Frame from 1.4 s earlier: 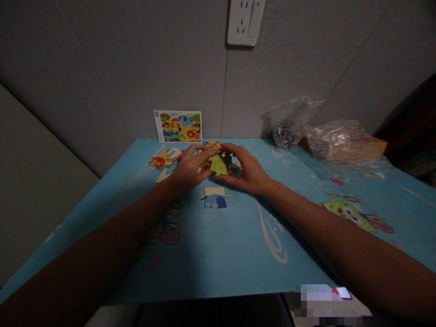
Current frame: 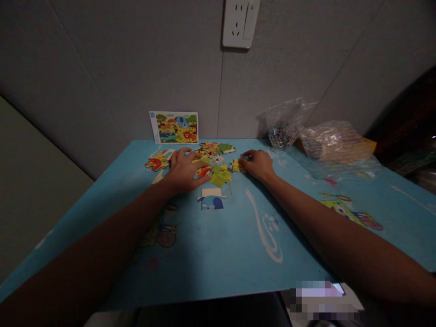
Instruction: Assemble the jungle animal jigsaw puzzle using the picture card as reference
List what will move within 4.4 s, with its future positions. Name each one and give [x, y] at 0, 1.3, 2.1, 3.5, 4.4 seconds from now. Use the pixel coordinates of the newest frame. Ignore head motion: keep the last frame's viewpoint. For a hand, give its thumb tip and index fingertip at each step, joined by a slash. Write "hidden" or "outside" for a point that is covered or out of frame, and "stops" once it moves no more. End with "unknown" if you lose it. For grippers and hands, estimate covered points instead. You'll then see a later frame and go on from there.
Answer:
green treetop puzzle piece: [226, 148] [220, 156] hidden hidden hidden
orange and green puzzle piece: hidden hidden hidden [213, 160] [237, 162]
left hand: [208, 178]/[206, 167] [213, 172]/[216, 148] [200, 162]/[203, 161] [207, 162]/[214, 153] [202, 170]/[212, 152]
right hand: [241, 159]/[243, 155] [220, 164]/[221, 144] [224, 159]/[229, 154] [211, 175]/[217, 164] [240, 165]/[239, 156]

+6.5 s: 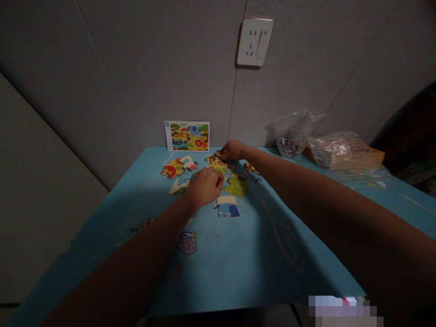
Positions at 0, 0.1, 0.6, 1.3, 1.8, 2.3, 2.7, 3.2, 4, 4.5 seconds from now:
lime green puzzle piece: [236, 186] [236, 186] [236, 186] [236, 186] [236, 186] [236, 186] [236, 186] [236, 186] [237, 180] [231, 169]
yellow patterned puzzle piece: [218, 158] [218, 159] [216, 163] [207, 164] hidden hidden hidden hidden hidden hidden
green and cream puzzle piece: hidden hidden hidden [231, 166] [237, 159] hidden hidden hidden hidden hidden
left hand: [220, 181]/[221, 184] [222, 179]/[222, 183] [213, 161]/[212, 160] [204, 156]/[205, 156] [212, 156]/[223, 161] [197, 158]/[199, 161] [214, 179]/[216, 174] [219, 180]/[211, 168] [221, 181]/[215, 175] [221, 178]/[222, 157]
right hand: [220, 159]/[221, 155] [224, 160]/[225, 153] [223, 180]/[224, 152] [226, 175]/[226, 153] [235, 166]/[232, 155] [228, 172]/[228, 160] [217, 182]/[222, 177] [239, 162]/[238, 163] [229, 179]/[234, 172] [236, 168]/[237, 168]

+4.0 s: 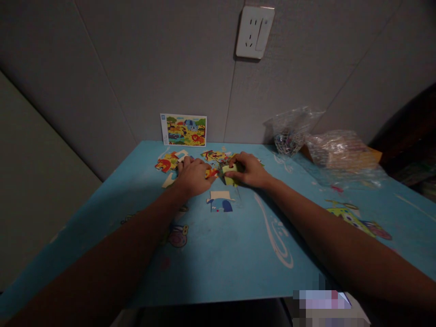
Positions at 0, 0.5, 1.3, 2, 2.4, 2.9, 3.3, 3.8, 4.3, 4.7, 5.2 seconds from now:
lime green puzzle piece: [230, 174] [224, 164] hidden hidden hidden hidden hidden hidden hidden hidden hidden
red lion puzzle piece: [163, 164] [163, 164] [163, 164] [163, 164] [172, 161] [180, 158] [203, 153] [222, 161] [220, 162] [224, 159] [224, 163]
cream and blue edge puzzle piece: [182, 155] [182, 155] [184, 157] [213, 168] [221, 164] hidden hidden hidden hidden hidden hidden
left hand: [215, 176]/[210, 170] [216, 173]/[217, 152] [189, 163]/[176, 154] [210, 173]/[210, 153] [183, 150]/[173, 142] [184, 164]/[178, 153] [206, 163]/[206, 143] [218, 158]/[222, 162] [220, 163]/[220, 161] [199, 154]/[201, 156] [180, 163]/[173, 160]
right hand: [224, 174]/[229, 168] [231, 163]/[232, 164] [229, 169]/[225, 166] [224, 174]/[213, 159] [224, 168]/[220, 159] [223, 167]/[222, 164] [217, 164]/[217, 154] [223, 163]/[222, 149] [218, 167]/[222, 157] [226, 162]/[230, 151] [226, 162]/[230, 154]

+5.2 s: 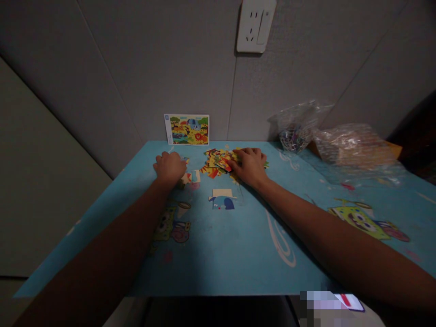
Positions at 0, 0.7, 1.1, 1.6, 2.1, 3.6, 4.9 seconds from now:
pale blue elephant puzzle piece: hidden [231, 179] [247, 204] [244, 203] [182, 156] [178, 162] hidden
left hand: [183, 162]/[177, 159] [222, 169]/[220, 171] [225, 202]/[230, 193] [229, 206]/[230, 193] [177, 153]/[177, 154] [220, 160]/[219, 155] [210, 152]/[205, 147]
right hand: [229, 160]/[233, 152] [228, 172]/[238, 177] [242, 201]/[248, 198] [240, 199]/[248, 196] [237, 155]/[242, 166] [220, 171]/[221, 161] [224, 164]/[226, 146]

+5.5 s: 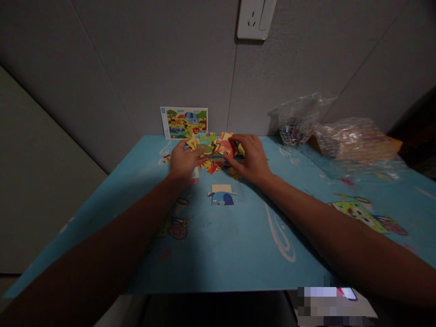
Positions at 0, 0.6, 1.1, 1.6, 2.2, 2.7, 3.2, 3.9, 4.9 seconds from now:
bunch of red and yellow puzzle pieces: [223, 146] [222, 150] [232, 141] [232, 153] hidden hidden hidden hidden hidden
bright yellow puzzle piece: [193, 143] [203, 147] [196, 143] [205, 146] [208, 153] [193, 146] hidden hidden hidden
yellow and grey puzzle piece: hidden hidden hidden hidden [220, 157] [232, 145] [236, 145] [230, 147] hidden
left hand: [205, 147]/[197, 143] [210, 150]/[206, 146] [205, 149]/[200, 144] [209, 157]/[205, 141] [215, 158]/[215, 149] [197, 146]/[195, 141] unknown
right hand: [225, 156]/[228, 141] [224, 158]/[225, 143] [230, 150]/[234, 140] [226, 158]/[232, 152] [227, 154]/[229, 160] [241, 143]/[240, 150] [244, 142]/[242, 148] [237, 145]/[235, 151] [224, 170]/[214, 159]

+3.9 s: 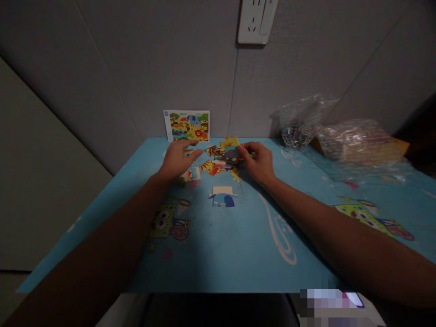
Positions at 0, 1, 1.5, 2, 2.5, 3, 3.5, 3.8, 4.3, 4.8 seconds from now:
pale blue elephant puzzle piece: hidden hidden hidden [196, 147] [230, 177] [241, 201] [220, 172] [190, 157] [188, 160] hidden
right hand: [238, 148]/[236, 153] [226, 172]/[216, 161] [228, 167]/[220, 161] [230, 157]/[228, 156] [234, 178]/[244, 181] [246, 199]/[257, 199] [231, 171]/[242, 181] [230, 164]/[237, 173] [230, 167]/[236, 174] [236, 153]/[242, 165]

